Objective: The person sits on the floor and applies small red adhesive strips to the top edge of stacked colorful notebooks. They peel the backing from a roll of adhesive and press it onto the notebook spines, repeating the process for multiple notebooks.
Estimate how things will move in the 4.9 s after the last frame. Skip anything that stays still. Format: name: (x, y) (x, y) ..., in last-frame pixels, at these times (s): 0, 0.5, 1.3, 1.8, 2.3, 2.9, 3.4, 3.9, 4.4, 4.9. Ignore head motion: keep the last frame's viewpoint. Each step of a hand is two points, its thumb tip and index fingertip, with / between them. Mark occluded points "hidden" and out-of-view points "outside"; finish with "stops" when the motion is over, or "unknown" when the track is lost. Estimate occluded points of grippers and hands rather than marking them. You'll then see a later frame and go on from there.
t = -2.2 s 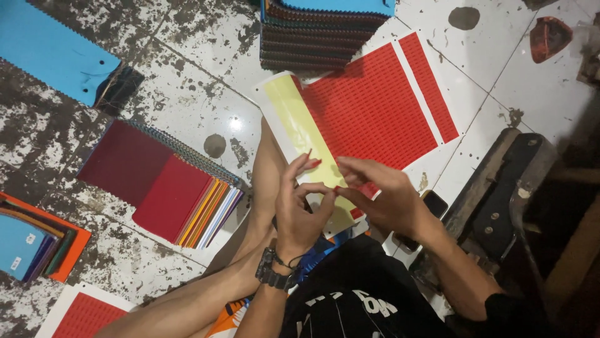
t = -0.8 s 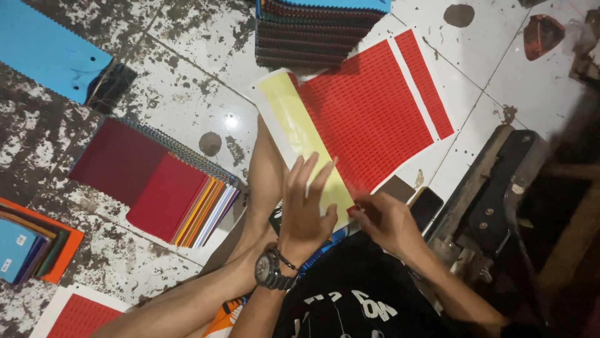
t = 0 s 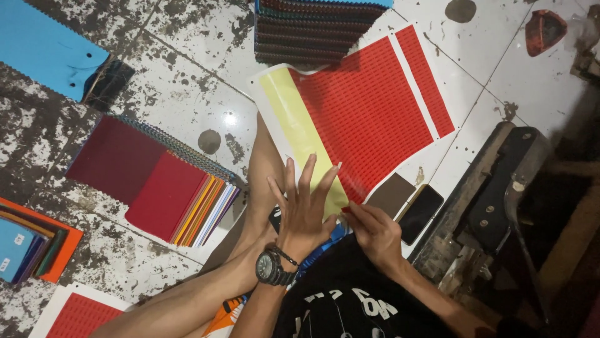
small red sticker: hidden hidden hidden hidden hidden hidden hidden (68, 220) (39, 212) (71, 200)
small red sticker: hidden hidden hidden hidden hidden hidden hidden hidden outside (12, 236)
left hand: (330, 216)/(337, 168) (329, 217)/(335, 167) (327, 200)/(302, 158) (339, 206)/(336, 182) (343, 226)/(343, 194) (339, 227)/(332, 188) (161, 240)/(145, 195) (55, 282)/(48, 236) outside/(40, 209) outside/(57, 209)
right hand: (349, 215)/(351, 207) (343, 212)/(342, 204) (326, 207)/(326, 197) (351, 216)/(357, 203) (341, 220)/(353, 208) (352, 222)/(353, 215) (208, 275)/(212, 257) (155, 194)/(135, 173) (57, 195)/(54, 194) (80, 195)/(81, 194)

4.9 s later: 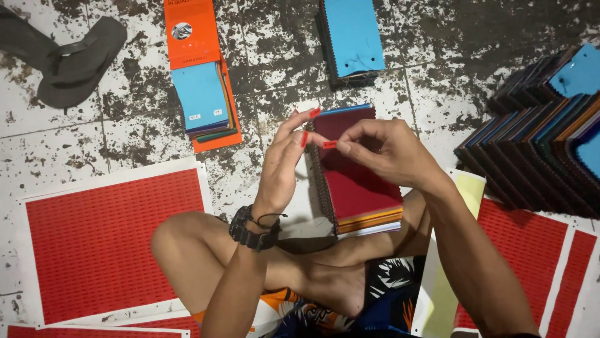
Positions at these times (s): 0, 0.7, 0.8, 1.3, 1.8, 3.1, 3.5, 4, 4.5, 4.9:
small red sticker: (330, 145) (325, 124) (324, 124) (324, 124) (326, 125) hidden hidden hidden hidden hidden
small red sticker: (304, 139) hidden hidden hidden hidden (325, 121) stops
left hand: (299, 134)/(328, 145) (299, 142)/(306, 134) (298, 142)/(306, 135) (304, 141)/(320, 130) (313, 140)/(322, 131) (304, 130)/(307, 102) (306, 130)/(310, 100) (290, 133)/(309, 123) (298, 132)/(319, 129) (295, 131)/(317, 124)
right hand: (341, 148)/(337, 146) (335, 128)/(333, 127) (332, 123)/(329, 123) (333, 124)/(333, 125) (336, 122)/(334, 111) (333, 128)/(329, 126) (336, 128)/(332, 127) (334, 128)/(329, 129) (330, 126)/(333, 129) (335, 117)/(341, 117)

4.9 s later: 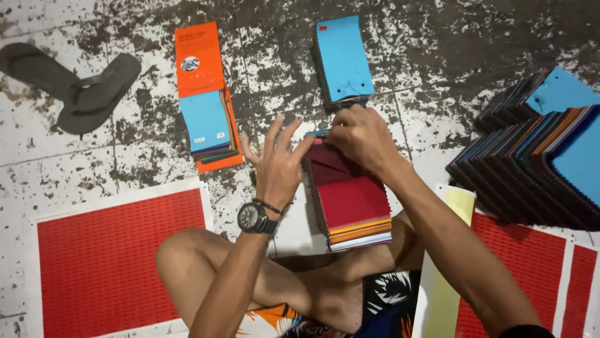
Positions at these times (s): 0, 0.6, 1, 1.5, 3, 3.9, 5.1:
left hand: (290, 149)/(310, 142) (292, 144)/(292, 119) (289, 149)/(297, 125) (284, 150)/(305, 148) (297, 145)/(296, 116) (293, 151)/(315, 146) (304, 141)/(297, 114)
right hand: (327, 136)/(333, 136) (323, 147)/(320, 146) (320, 144)/(318, 146) (325, 142)/(329, 144) (325, 155)/(325, 154) (325, 144)/(326, 148) (325, 149)/(321, 142)

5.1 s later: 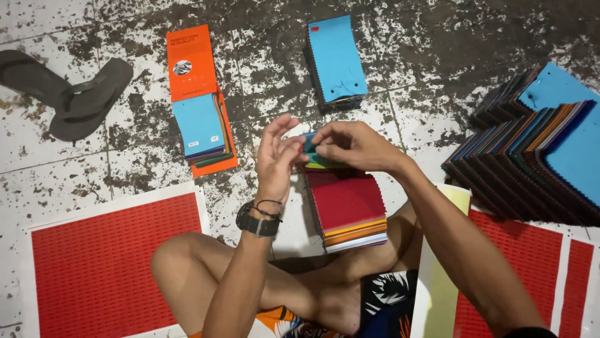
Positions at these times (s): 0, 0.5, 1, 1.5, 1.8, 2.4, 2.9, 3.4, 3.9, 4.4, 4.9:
small red sticker: (301, 148) (312, 148) (312, 143) (313, 143) (312, 143) hidden hidden hidden hidden hidden hidden
left hand: (296, 144)/(288, 117) (291, 140)/(288, 121) (281, 152)/(298, 148) (291, 154)/(308, 147) (282, 154)/(305, 143) (298, 134)/(289, 111) (310, 129)/(303, 111) (301, 153)/(303, 150) (301, 152)/(304, 146) (310, 146)/(310, 142) (300, 147)/(301, 142)
right hand: (317, 152)/(313, 145) (321, 151)/(317, 151) (320, 147)/(321, 147) (327, 144)/(324, 134) (324, 137)/(328, 139) (315, 149)/(308, 143) (314, 155)/(311, 151) (322, 145)/(321, 146) (322, 142)/(318, 145) (318, 146)/(314, 145) (315, 143)/(309, 137)

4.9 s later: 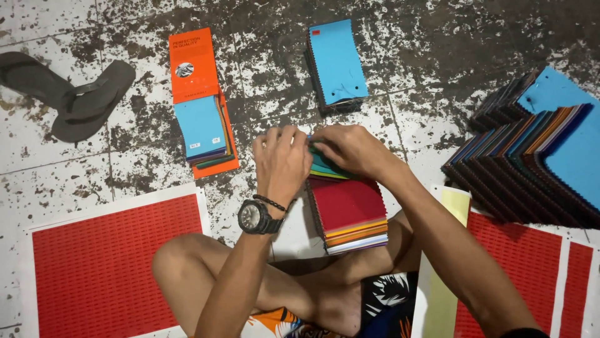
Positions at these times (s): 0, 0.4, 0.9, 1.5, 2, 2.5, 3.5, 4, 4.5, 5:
left hand: (302, 148)/(302, 143) (304, 152)/(304, 143) (300, 147)/(296, 131) (300, 156)/(303, 151) (300, 157)/(304, 152) (302, 159)/(310, 152) (301, 157)/(304, 147) (298, 154)/(307, 148) (317, 153)/(309, 148) (310, 151)/(309, 150)
right hand: (316, 144)/(310, 139) (320, 147)/(317, 145) (319, 143)/(319, 143) (321, 147)/(320, 148) (320, 148)/(321, 150) (328, 147)/(327, 131) (326, 139)/(325, 140) (327, 144)/(322, 138) (329, 144)/(326, 141) (329, 147)/(325, 145)

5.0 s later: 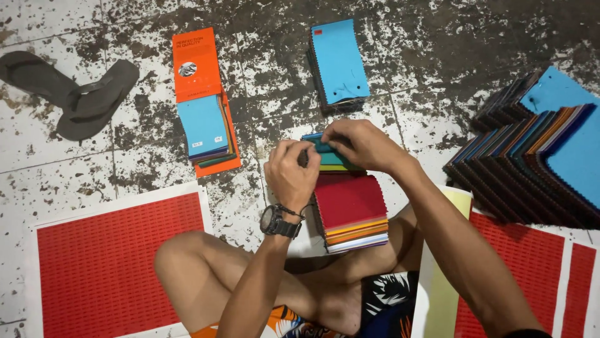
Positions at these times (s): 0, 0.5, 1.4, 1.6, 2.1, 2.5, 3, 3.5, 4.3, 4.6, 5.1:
left hand: (311, 150)/(310, 148) (308, 152)/(315, 147) (299, 148)/(299, 142) (303, 152)/(302, 148) (301, 155)/(309, 148) (302, 159)/(313, 149) (310, 154)/(312, 150) (306, 148)/(309, 150) (300, 147)/(305, 137) (305, 149)/(311, 142) (304, 145)/(309, 140)
right hand: (330, 145)/(326, 144) (324, 149)/(321, 149) (323, 149)/(322, 147) (321, 147)/(319, 147) (320, 144)/(323, 147) (330, 141)/(330, 137) (331, 139)/(336, 137) (327, 142)/(332, 139) (336, 155)/(334, 151) (335, 151)/(326, 142) (338, 160)/(335, 158)

